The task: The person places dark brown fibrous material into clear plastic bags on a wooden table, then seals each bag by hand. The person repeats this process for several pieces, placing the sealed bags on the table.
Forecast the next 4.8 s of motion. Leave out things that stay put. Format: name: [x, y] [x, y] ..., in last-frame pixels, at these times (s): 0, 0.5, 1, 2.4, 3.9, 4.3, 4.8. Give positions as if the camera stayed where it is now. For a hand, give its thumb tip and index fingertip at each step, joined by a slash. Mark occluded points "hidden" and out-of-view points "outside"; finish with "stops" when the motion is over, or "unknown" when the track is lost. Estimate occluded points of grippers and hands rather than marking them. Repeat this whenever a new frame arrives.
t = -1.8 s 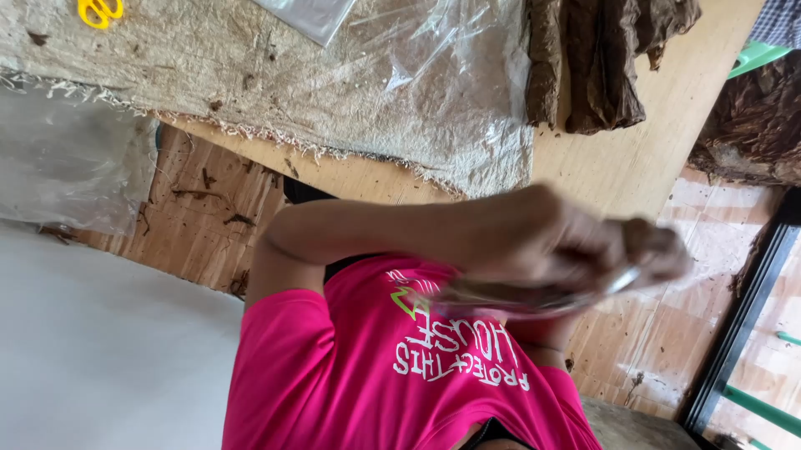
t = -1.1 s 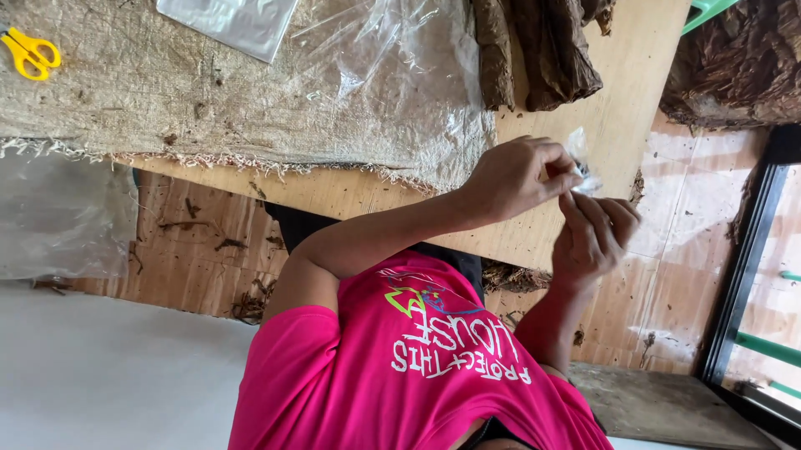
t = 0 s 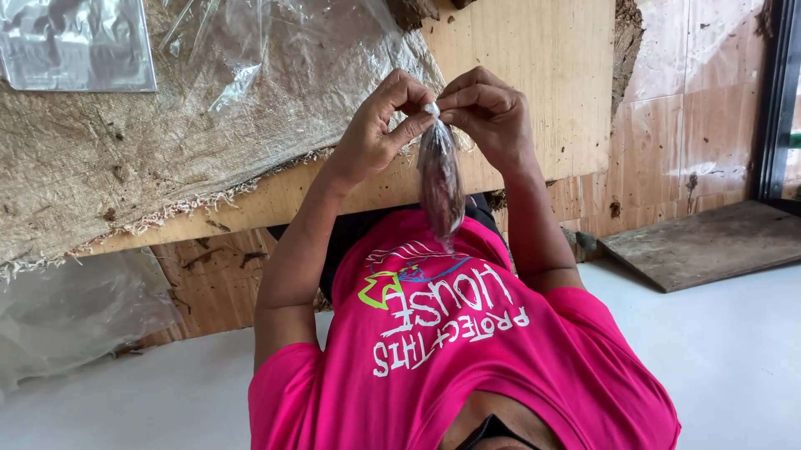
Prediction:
clear bag of brown leaves: [441, 181] [424, 186] [397, 194] [402, 159] [437, 100] [453, 191] [441, 182]
left hand: [433, 116]/[432, 114] [416, 116]/[418, 111] [413, 121]/[402, 119] [390, 123]/[388, 102] [404, 110]/[387, 77] [445, 184]/[441, 150] [426, 160]/[421, 127]
right hand: [437, 116]/[437, 108] [430, 121]/[433, 120] [416, 122]/[414, 113] [394, 159]/[406, 86] [525, 62]/[510, 66] [526, 60]/[513, 52] [516, 66]/[512, 56]

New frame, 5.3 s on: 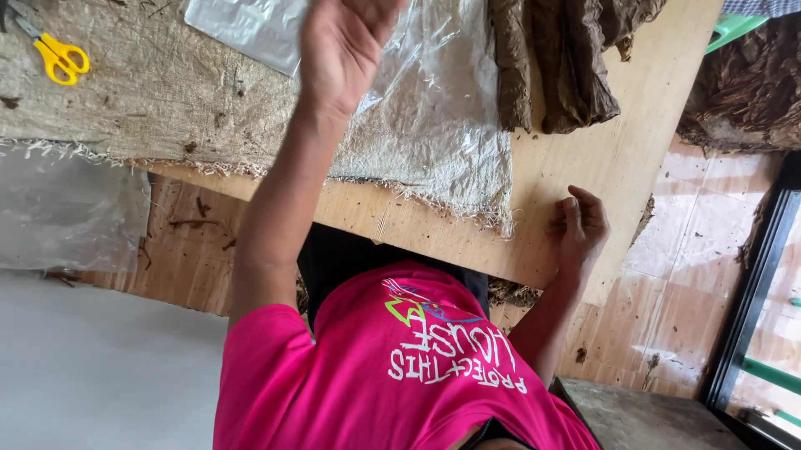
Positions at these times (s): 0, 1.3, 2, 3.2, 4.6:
folded bundle of brown leaves: [513, 63] [529, 79] [593, 131] [546, 187] [527, 143]
clear plastic bag: hidden hidden hidden [437, 86] [456, 109]
left hand: outside [544, 59]/[517, 6] [563, 161]/[554, 98] [432, 105]/[432, 102] [434, 128]/[460, 110]
right hand: [573, 198]/[570, 189] [575, 202]/[573, 195] [555, 199]/[594, 156] [538, 215]/[555, 199] [499, 170]/[505, 168]

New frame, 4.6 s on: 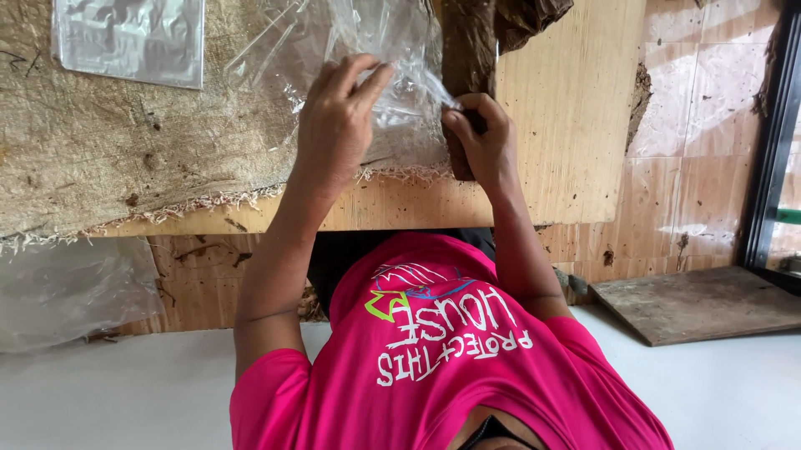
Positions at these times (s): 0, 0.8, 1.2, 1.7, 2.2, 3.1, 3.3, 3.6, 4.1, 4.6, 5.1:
folded bundle of brown leaves: [468, 77] [435, 130] [451, 163] [440, 145] [436, 162] [458, 158] [453, 149] [482, 140] [455, 157] [451, 144] [436, 121]
clear plastic bag: [382, 63] [373, 51] [377, 57] [363, 62] [362, 63] [369, 60] [359, 44] [335, 44] [414, 34] [411, 38] [395, 51]
left hand: [366, 92]/[384, 63] [380, 110]/[425, 52] [383, 114]/[421, 91] [399, 151]/[418, 98] [418, 146]/[428, 114] [372, 114]/[424, 76] [346, 97]/[401, 53] [256, 33]/[254, 19] [345, 38]/outside [402, 105]/[486, 78] [437, 154]/[495, 117]
right hand: [452, 115]/[458, 110] [450, 169]/[440, 133] [471, 183]/[456, 144] [465, 171]/[467, 124] [444, 184]/[444, 132] [466, 144]/[451, 118] [471, 150]/[462, 114] [487, 142]/[494, 99] [471, 172]/[471, 125] [459, 150]/[461, 106] [445, 156]/[439, 122]

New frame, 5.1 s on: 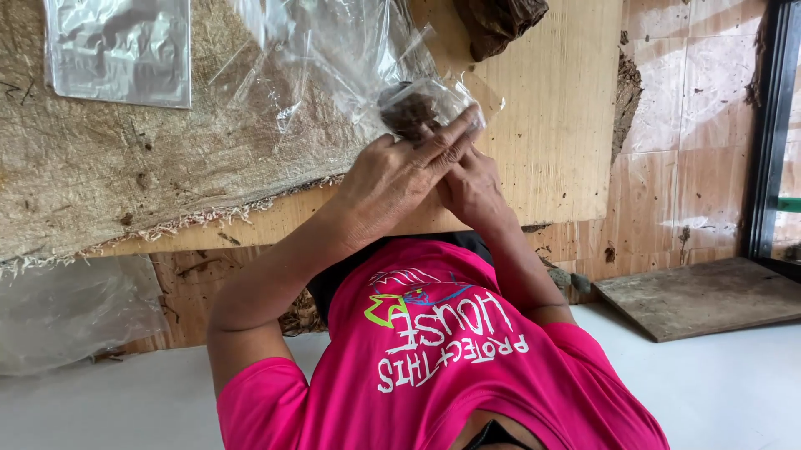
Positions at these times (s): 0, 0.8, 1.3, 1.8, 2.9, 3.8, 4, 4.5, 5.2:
folded bundle of brown leaves: [423, 127] [454, 145] [482, 126] [549, 125] [439, 160] [389, 106] [352, 80] [375, 79] [449, 201]
clear plastic bag: [376, 63] [441, 57] [498, 74] [549, 126] [452, 166] [409, 117] [386, 99] [387, 86] [462, 198]
left hand: [424, 160]/[477, 121] [449, 191]/[497, 173] [480, 200]/[528, 184] [508, 269]/[554, 269] [362, 121]/[431, 79] [378, 91]/[389, 68] [322, 68]/[326, 34] [361, 67]/[368, 37] [363, 227]/[360, 152]
right hand: [434, 161]/[426, 128] [465, 156]/[445, 165] [474, 150]/[441, 158] [532, 126]/[551, 100] [462, 170]/[444, 126] [453, 188]/[463, 100] [472, 187]/[475, 125] [426, 170]/[475, 61] [574, 195]/[557, 215]

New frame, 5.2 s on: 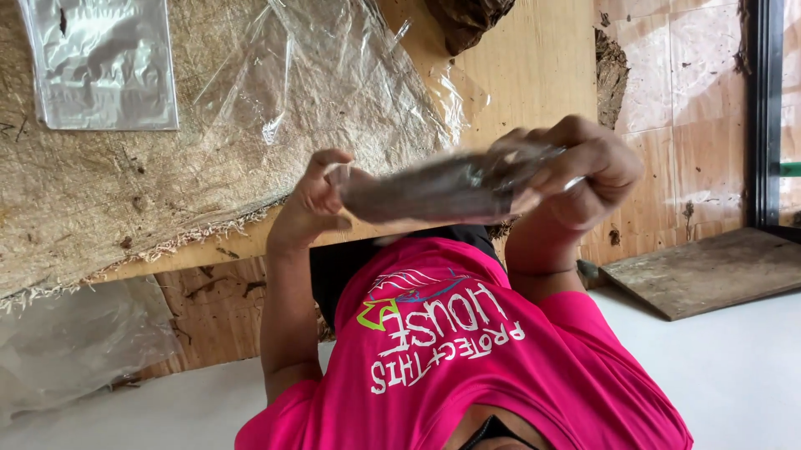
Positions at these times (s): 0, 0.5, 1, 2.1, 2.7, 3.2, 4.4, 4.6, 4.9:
folded bundle of brown leaves: [432, 190] [406, 223] [411, 219] [422, 238] [360, 261] [310, 242] [601, 104] [622, 92] [579, 137]
clear plastic bag: [444, 185] [406, 223] [411, 216] [425, 234] [360, 264] [310, 242] [601, 104] [622, 92] [579, 137]
left hand: [352, 225]/[342, 152] [440, 215]/[455, 179] [444, 195]/[450, 186] [459, 215]/[460, 241] [438, 220]/[428, 238] [432, 215]/[403, 233] [438, 105]/[436, 110] [495, 108]/[491, 118] [521, 122]/[511, 130]
right hand: [552, 170]/[538, 191] [426, 164]/[415, 166] [422, 164]/[423, 158] [444, 183]/[443, 176] [428, 219]/[407, 191] [451, 213]/[451, 212] [453, 135]/[455, 138] [500, 143]/[497, 142] [510, 138]/[509, 145]

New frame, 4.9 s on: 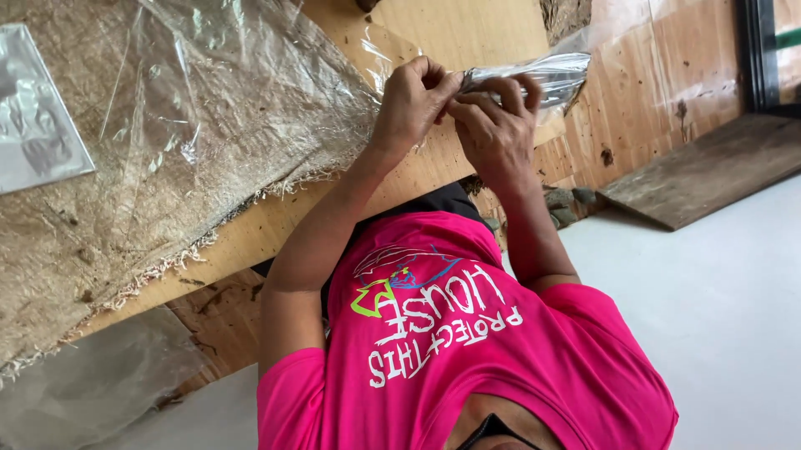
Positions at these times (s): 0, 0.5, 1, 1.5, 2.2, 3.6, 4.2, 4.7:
folded bundle of brown leaves: [526, 82] [447, 176] [441, 179] [419, 192] [394, 207] [390, 167] [321, 181] hidden
clear plastic bag: [526, 82] [447, 176] [441, 179] [419, 192] [394, 207] [388, 164] [319, 179] hidden
left hand: [462, 78]/[453, 89] [467, 112]/[465, 112] [447, 122]/[446, 119] [424, 118]/[423, 117] [417, 139]/[409, 133] [365, 110]/[340, 95] [302, 152]/[284, 132] [42, 79]/[52, 61]
right hand: [451, 101]/[450, 110] [485, 100]/[470, 105] [451, 122]/[455, 112] [430, 125]/[438, 126] [424, 135]/[425, 133] [376, 194]/[381, 112] [447, 146]/[428, 94] [432, 106]/[418, 89]

